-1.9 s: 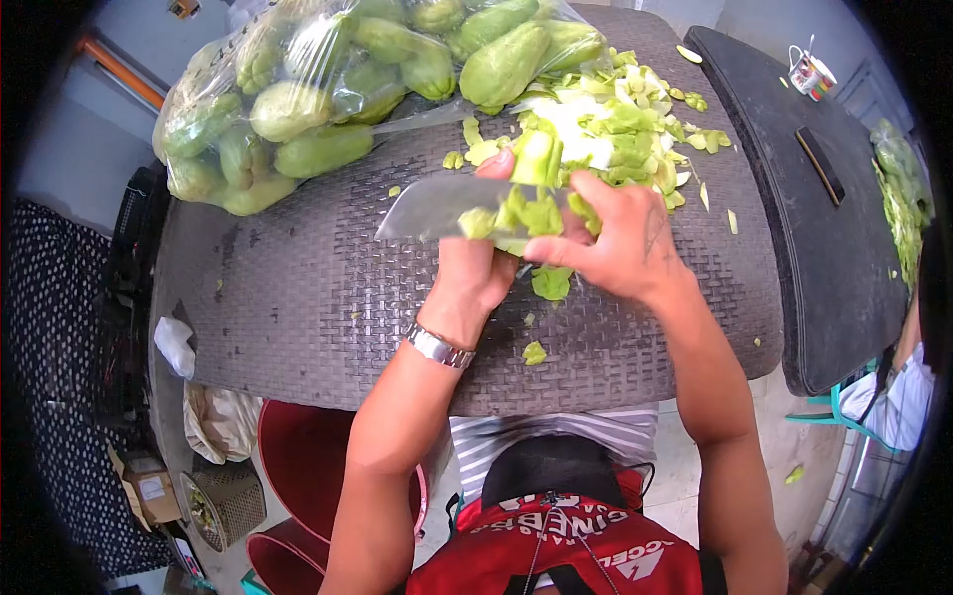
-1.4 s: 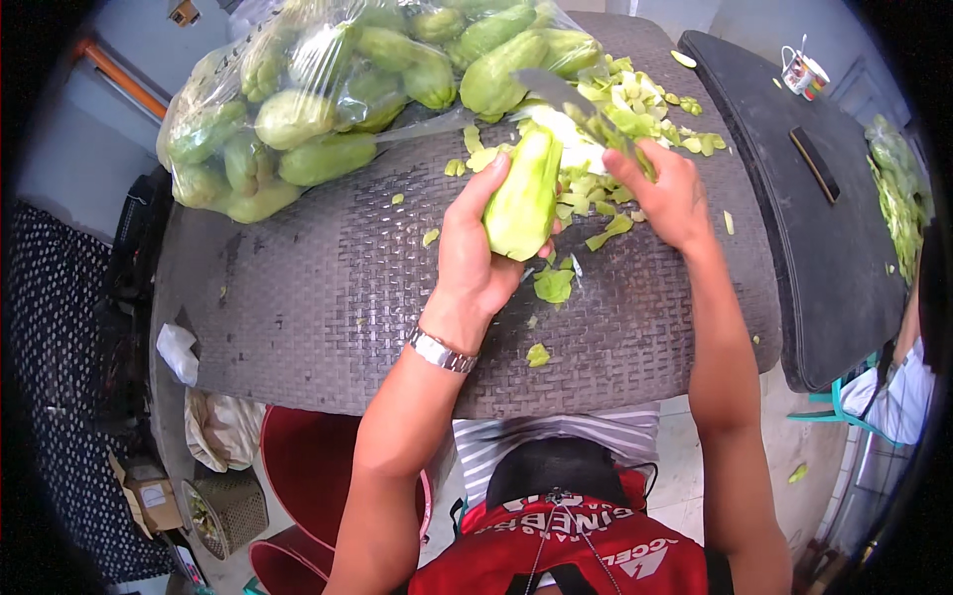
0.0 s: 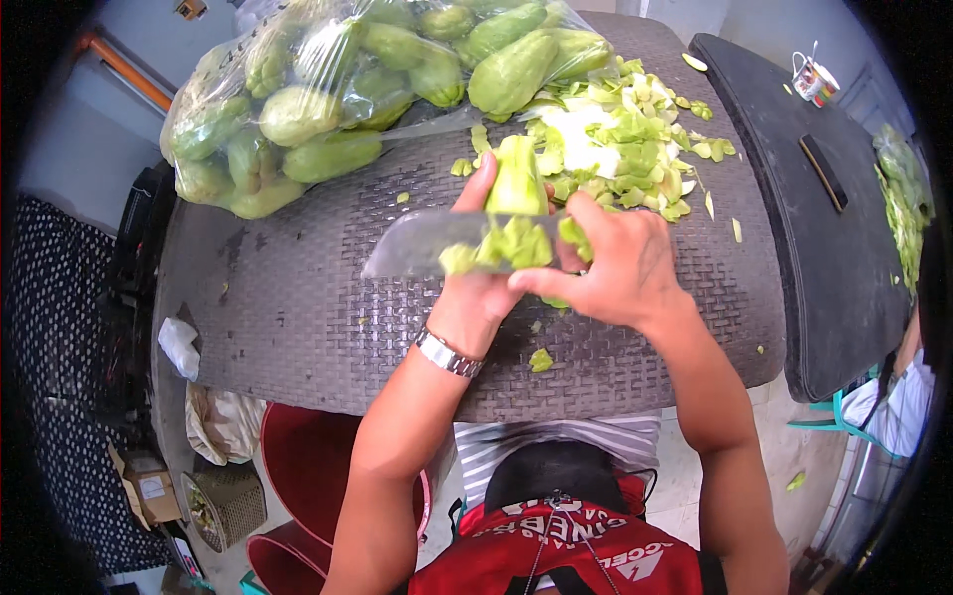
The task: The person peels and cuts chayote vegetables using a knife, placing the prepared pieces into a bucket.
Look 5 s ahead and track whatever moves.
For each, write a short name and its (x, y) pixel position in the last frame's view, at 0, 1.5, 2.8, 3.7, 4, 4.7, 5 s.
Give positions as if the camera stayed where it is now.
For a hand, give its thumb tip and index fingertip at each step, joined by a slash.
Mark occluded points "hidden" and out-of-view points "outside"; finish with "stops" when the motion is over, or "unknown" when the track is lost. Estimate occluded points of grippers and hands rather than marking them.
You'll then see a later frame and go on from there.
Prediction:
kitchen knife with red handle: (499, 244) (505, 242) (629, 128) (650, 100) (609, 135) (622, 133) (605, 130)
peeled chayote: (517, 190) (538, 184) (520, 186) (609, 254) (604, 252) stops
left hand: (475, 163)/(530, 165) (497, 151)/(571, 159) (497, 149)/(536, 154) (617, 268)/(642, 226) (622, 273)/(631, 220) (622, 286)/(617, 218) (620, 281)/(610, 215)
right hand: (523, 277)/(579, 224) (535, 284)/(590, 235) (676, 153)/(705, 162) (645, 161)/(667, 141) (645, 153)/(657, 134) (615, 88)/(660, 29) (653, 59)/(671, 50)

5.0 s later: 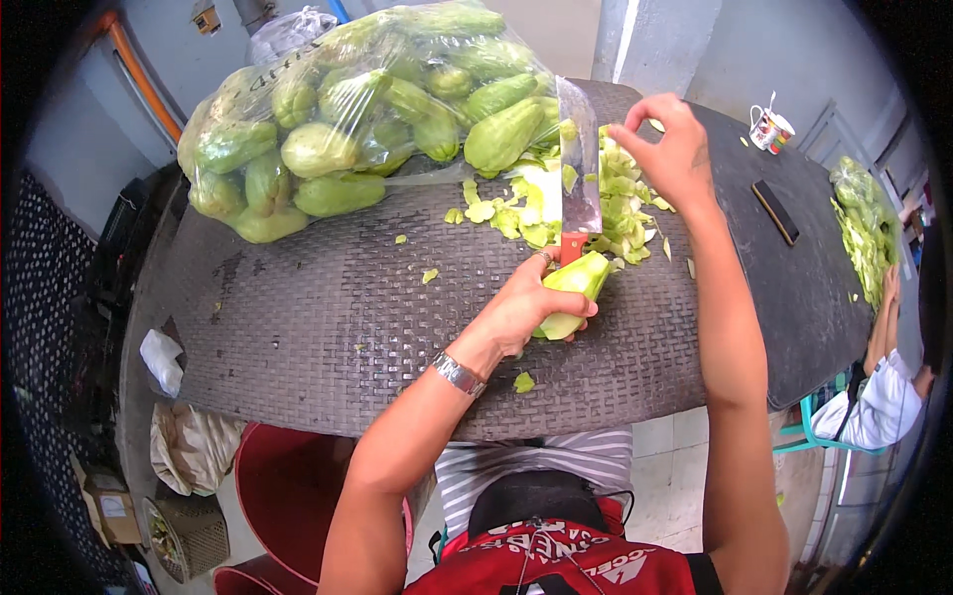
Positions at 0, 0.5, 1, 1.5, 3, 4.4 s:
kitchen knife with red handle: (579, 186) (584, 187) (585, 218) (576, 196) (582, 191) (604, 177)
peeled chayote: (573, 292) (577, 291) (582, 299) (579, 293) (587, 300) (534, 257)
left hand: (592, 311)/(582, 259) (596, 309)/(584, 256) (599, 321)/(589, 257) (596, 313)/(580, 260) (605, 323)/(588, 258) (513, 226)/(557, 229)
right hand: (622, 126)/(637, 117) (621, 153)/(621, 138) (584, 165)/(599, 140) (569, 202)/(569, 189) (647, 234)/(643, 226) (576, 216)/(578, 213)

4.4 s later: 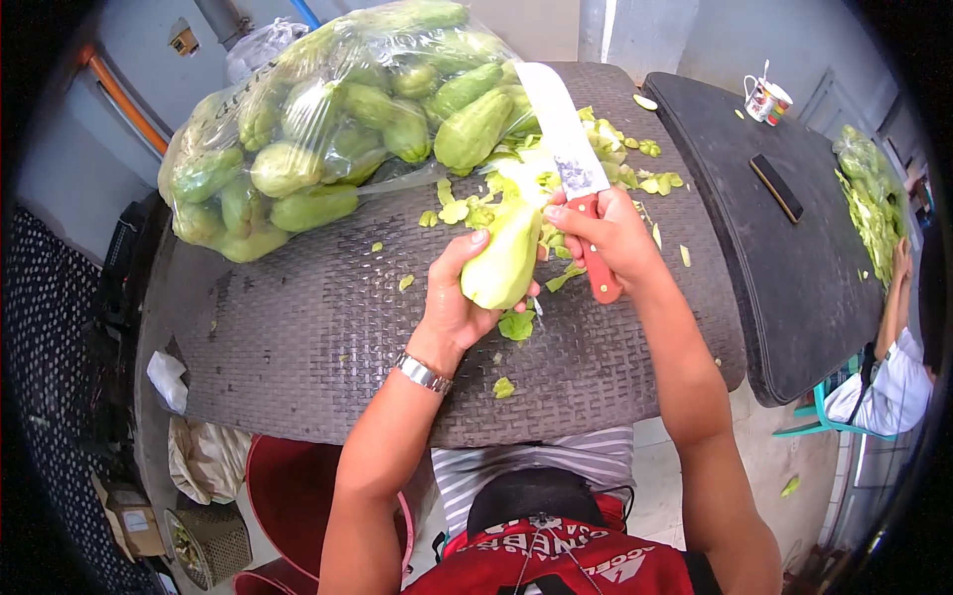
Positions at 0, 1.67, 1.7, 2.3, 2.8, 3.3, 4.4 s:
kitchen knife with red handle: (576, 167) (545, 166) (535, 164) (447, 229) (455, 229) (464, 231) (538, 195)
peeled chayote: (503, 259) (461, 248) (460, 248) (471, 248) (473, 247) (475, 254) (495, 239)
left hand: (476, 229)/(529, 227) (432, 209)/(454, 214) (432, 209)/(453, 212) (429, 216)/(460, 213) (435, 219)/(464, 215) (444, 222)/(468, 217) (516, 239)/(510, 238)
right hand: (547, 211)/(552, 207) (539, 231)/(539, 219) (534, 228)/(534, 218) (502, 273)/(490, 281) (503, 268)/(497, 284) (503, 267)/(492, 272) (525, 249)/(536, 221)

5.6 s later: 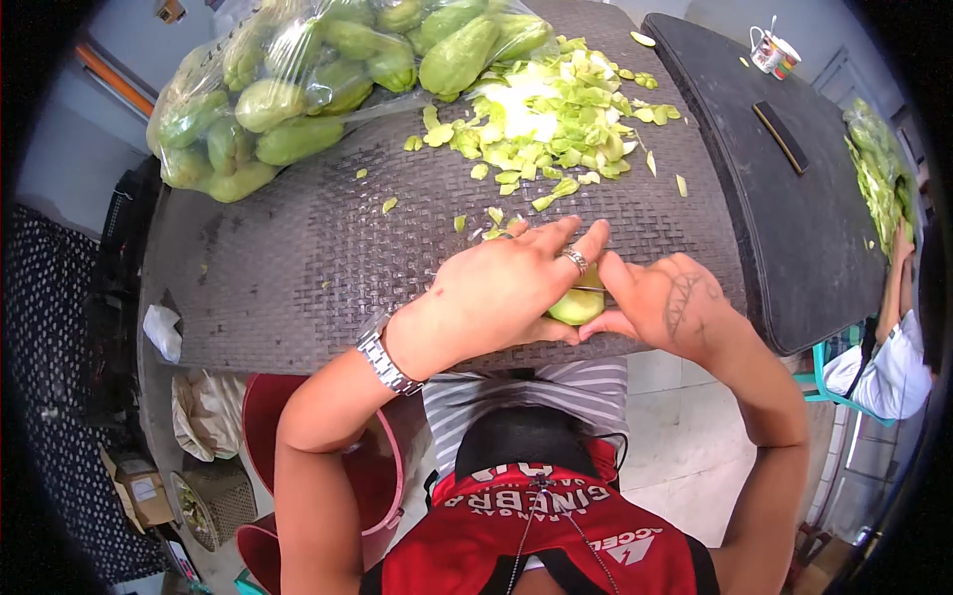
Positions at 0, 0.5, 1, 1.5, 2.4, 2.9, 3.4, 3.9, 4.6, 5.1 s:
kitchen knife with red handle: (593, 289) (617, 296) (580, 281) (535, 249) (531, 101) (485, 162) (562, 100) (567, 138) (573, 102) (576, 128)
peeled chayote: (578, 297) (610, 298) (552, 253) (367, 203) (490, 174) (510, 140) (478, 159) (439, 148) (442, 148) (447, 162)
left hand: (568, 335)/(593, 231) (603, 340)/(613, 249) (549, 285)/(553, 229) (359, 182)/(369, 171) (484, 156)/(508, 147) (521, 181)/(512, 128) (493, 153)/(493, 129) (432, 144)/(448, 132) (398, 130)/(453, 112) (399, 138)/(470, 118)
right hand: (589, 330)/(613, 273) (622, 326)/(644, 270) (581, 310)/(594, 242) (578, 260)/(604, 271) (559, 127)/(587, 132) (508, 195)/(542, 135) (583, 128)/(622, 131) (588, 120)/(637, 161) (595, 147)/(614, 170) (591, 162)/(574, 171)

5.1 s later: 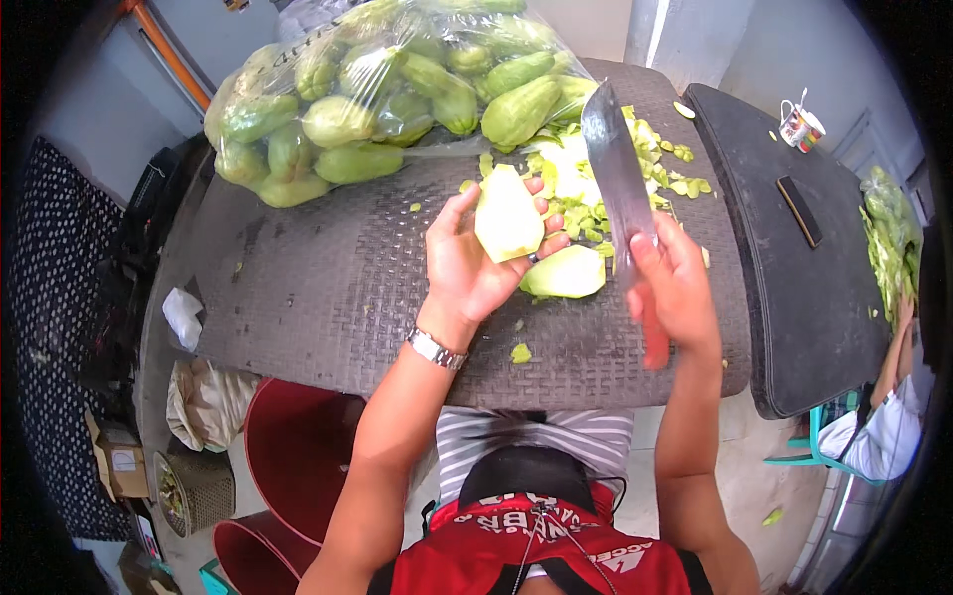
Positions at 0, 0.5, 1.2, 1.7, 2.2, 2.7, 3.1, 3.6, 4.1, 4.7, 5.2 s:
kitchen knife with red handle: (625, 201) (569, 350) (563, 373) (568, 369) (563, 363) (563, 364) (569, 353) (487, 376) (487, 378) (493, 361) (507, 348)
peeled chayote: (508, 214) (498, 287) (499, 302) (539, 320) (546, 330) (542, 329) (513, 339) (497, 317) (490, 319) (514, 319) (532, 333)
left hand: (468, 185)/(533, 178) (448, 256)/(500, 247) (455, 274)/(514, 259) (492, 294)/(569, 275) (503, 307)/(570, 295) (499, 315)/(563, 304) (464, 319)/(547, 303) (428, 312)/(503, 291) (421, 319)/(495, 286) (457, 329)/(514, 295) (461, 339)/(534, 305)
right hand: (635, 234)/(617, 239) (575, 385)/(594, 310) (568, 406)/(588, 333) (567, 401)/(593, 326) (567, 396)/(588, 324) (562, 390)/(579, 325) (562, 397)/(581, 339) (523, 448)/(521, 408) (517, 455)/(520, 410) (511, 438)/(531, 375) (523, 417)/(557, 336)

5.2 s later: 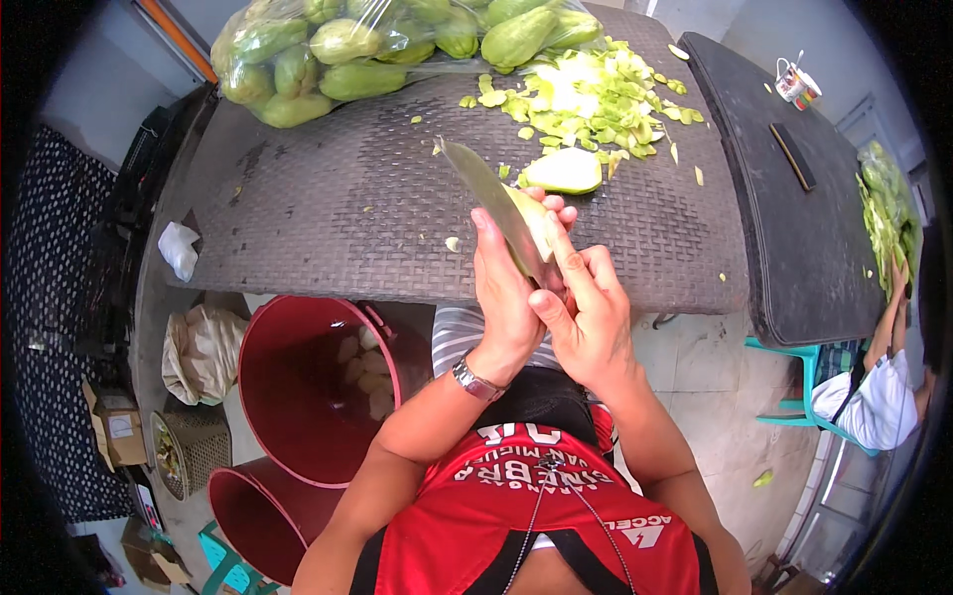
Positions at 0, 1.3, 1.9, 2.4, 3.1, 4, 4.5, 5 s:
kitchen knife with red handle: (509, 226) (649, 133) (608, 159) (564, 187) (590, 120) (599, 139) (637, 154) (599, 240)
peeled chayote: (533, 223) (342, 388) hidden hidden hidden hidden hidden hidden
peeled chayote half: (563, 171) (563, 171) (578, 172) (573, 189) (514, 198) (559, 166) (528, 158) (530, 189)
left hand: (463, 214)/(535, 192) (292, 363)/(282, 358) (581, 177)/(565, 135) (587, 213)/(580, 186) (538, 199)/(518, 182) (570, 163)/(552, 146) (480, 130)/(541, 118) (493, 137)/(546, 148)
right hand: (526, 298)/(559, 217) (644, 143)/(649, 105) (703, 167)/(705, 199) (579, 230)/(619, 230) (608, 144)/(640, 182) (617, 164)/(647, 162) (645, 183)/(640, 202) (594, 280)/(625, 208)

